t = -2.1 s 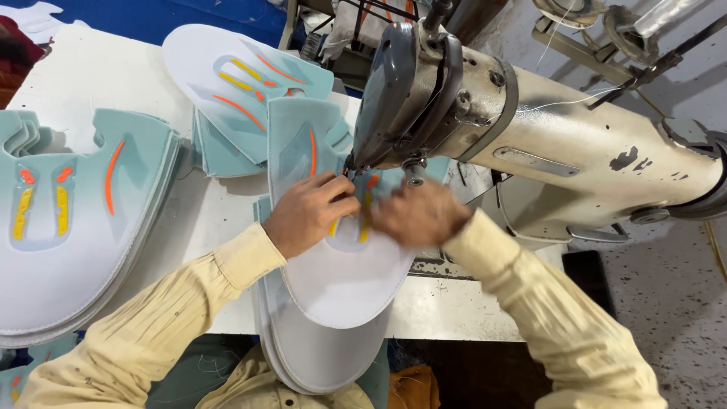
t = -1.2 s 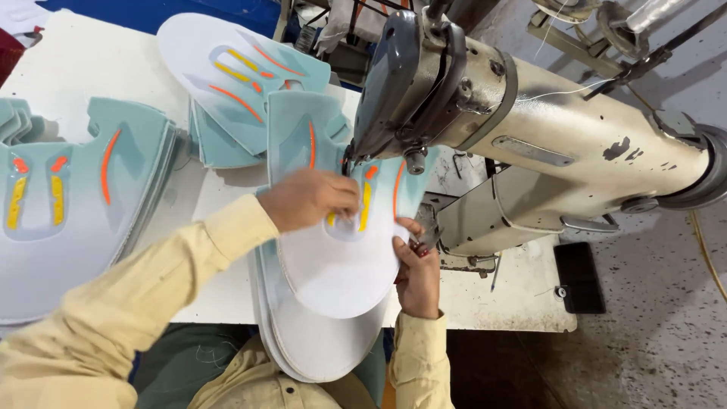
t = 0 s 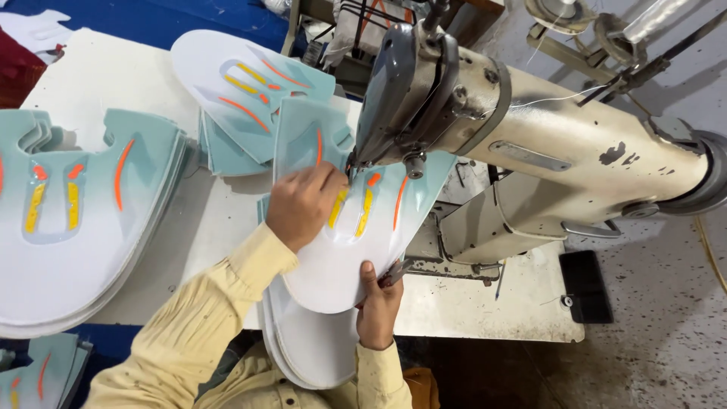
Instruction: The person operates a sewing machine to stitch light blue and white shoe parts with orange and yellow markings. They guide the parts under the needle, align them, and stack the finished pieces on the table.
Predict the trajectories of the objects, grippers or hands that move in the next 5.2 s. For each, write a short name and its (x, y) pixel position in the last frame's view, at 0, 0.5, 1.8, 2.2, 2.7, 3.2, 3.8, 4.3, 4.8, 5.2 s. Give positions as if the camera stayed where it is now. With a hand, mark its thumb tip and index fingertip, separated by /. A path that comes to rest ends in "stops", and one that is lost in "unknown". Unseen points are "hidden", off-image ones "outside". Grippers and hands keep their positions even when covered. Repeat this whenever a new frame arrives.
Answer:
teal and white shoe upper: (350, 216) (363, 202) (343, 181) (326, 187) (330, 182) (341, 153) (347, 149) (357, 148) (347, 162) (345, 160)
small thread snips: (393, 274) (386, 240) (427, 224) (429, 221) (430, 218) (429, 188) (428, 201) (406, 257) (404, 261) (403, 265)
left hand: (340, 185)/(339, 181) (311, 232)/(298, 208) (310, 230)/(306, 202) (309, 235)/(303, 210) (314, 228)/(309, 208) (321, 192)/(314, 174) (322, 170)/(315, 151) (320, 225)/(328, 209) (312, 213)/(323, 213) (315, 222)/(319, 207)
right hand: (366, 263)/(378, 245) (381, 229)/(392, 202) (424, 241)/(429, 226) (430, 221)/(434, 213) (397, 208)/(400, 193) (401, 182)/(400, 176) (404, 192)/(407, 195) (380, 236)/(398, 216) (407, 235)/(413, 210) (386, 253)/(397, 226)

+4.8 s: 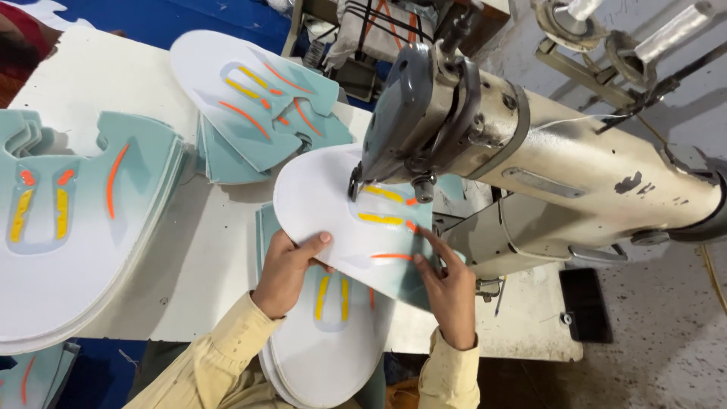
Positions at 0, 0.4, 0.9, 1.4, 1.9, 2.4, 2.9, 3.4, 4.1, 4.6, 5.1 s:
teal and white shoe upper: (377, 206) (371, 196) (369, 211) (370, 213) (359, 161) (360, 149) (360, 149) (360, 149) (360, 149) (360, 149) (360, 110)
teal and white shoe upper: (332, 302) (332, 302) (332, 302) (332, 302) (332, 302) (341, 291) (360, 280) (355, 266) (361, 234) (367, 225) (367, 225)
small thread snips: (417, 283) (416, 287) (389, 317) (456, 259) (452, 216) (400, 318) (430, 299) (442, 277) (445, 241) hidden hidden
left hand: (325, 233)/(335, 232) (326, 242)/(330, 225) (304, 271)/(304, 246) (284, 233)/(284, 211) (287, 189)/(287, 169) (293, 313)/(265, 274) (311, 279)/(314, 250) (307, 254)/(307, 238) (314, 222)/(311, 203) (265, 112)/(267, 106) (311, 122)/(313, 87)
right hand: (421, 256)/(428, 230) (398, 274)/(411, 247) (387, 311)/(385, 279) (424, 251)/(425, 254) (427, 210)/(426, 211) (388, 313)/(408, 292) (408, 294)/(412, 280) (410, 274)/(407, 260) (416, 236)/(413, 229) (440, 175)/(448, 182) (384, 171)/(387, 141)

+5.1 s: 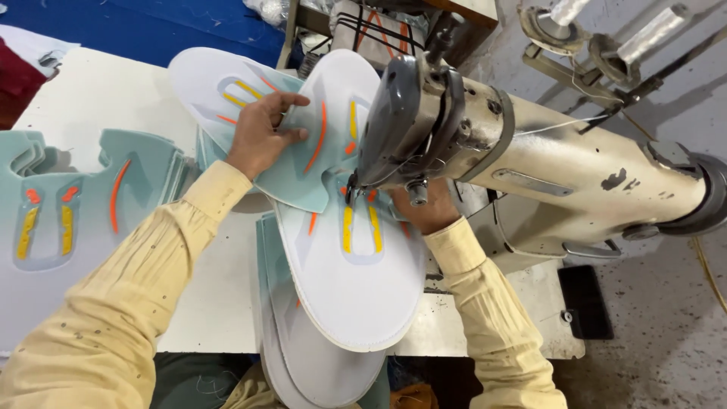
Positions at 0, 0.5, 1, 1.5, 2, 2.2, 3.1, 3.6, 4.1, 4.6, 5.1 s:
teal and white shoe upper: (348, 130) (348, 134) (228, 112) stops
teal and white shoe upper: (362, 233) (362, 233) (362, 233) (360, 236) (358, 208) (359, 200) (372, 209) (377, 214) (363, 227) (357, 201) (347, 170)
small thread snips: hidden hidden hidden (438, 255) (434, 225) (432, 224) (409, 274) (394, 307) (417, 270) (437, 238) (402, 322)
left hand: (304, 138)/(305, 104) (302, 139)/(302, 112) (251, 184)/(237, 161) (320, 278)/(317, 248) (320, 246)/(319, 221) (320, 231)/(321, 212) (315, 244)/(324, 240) (345, 288)/(348, 267) (279, 264)/(281, 248) (279, 217)/(279, 202) (266, 299)/(253, 272)
right hand: (377, 182)/(378, 154) (358, 177)/(355, 154) (427, 217)/(439, 202) (408, 245)/(407, 233) (409, 221)/(406, 211) (406, 218)/(403, 210) (431, 268)/(435, 250) (385, 296)/(393, 265) (424, 267)/(432, 255) (415, 230)/(414, 230) (397, 315)/(409, 302)

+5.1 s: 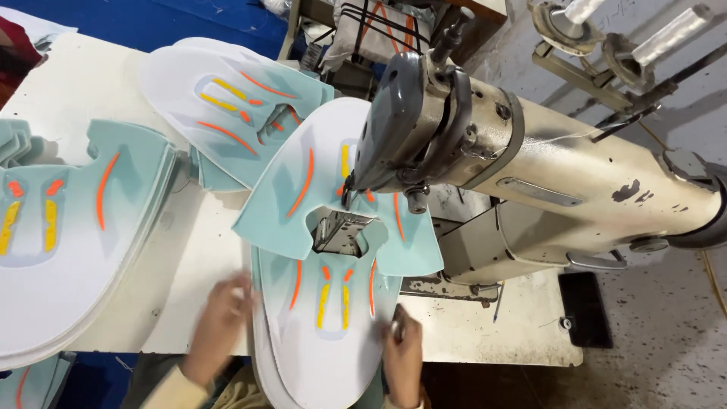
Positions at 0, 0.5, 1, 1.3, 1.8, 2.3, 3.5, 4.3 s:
teal and white shoe upper: (350, 170) (350, 170) (350, 170) (350, 170) (350, 170) (353, 134) (225, 87) (225, 87)
teal and white shoe upper: (334, 308) (344, 312) (351, 282) (351, 259) (359, 238) (359, 238) (358, 233) (364, 202)
small thread snips: (396, 327) (416, 323) (433, 300) (431, 279) hidden hidden (435, 245) (424, 249)
left hand: (258, 297)/(246, 269) (281, 315)/(255, 277) (302, 279)/(307, 258) (302, 253)/(303, 229) (242, 192)/(248, 174) (300, 141)/(306, 109) (321, 272)/(320, 244) (311, 213)/(316, 203)
right hand: (392, 320)/(404, 307) (388, 315)/(387, 294) (403, 294)/(404, 277) (402, 273)/(403, 257) (483, 226)/(466, 230) (396, 182)/(396, 165) (401, 239)/(404, 220) (400, 234)/(407, 217)

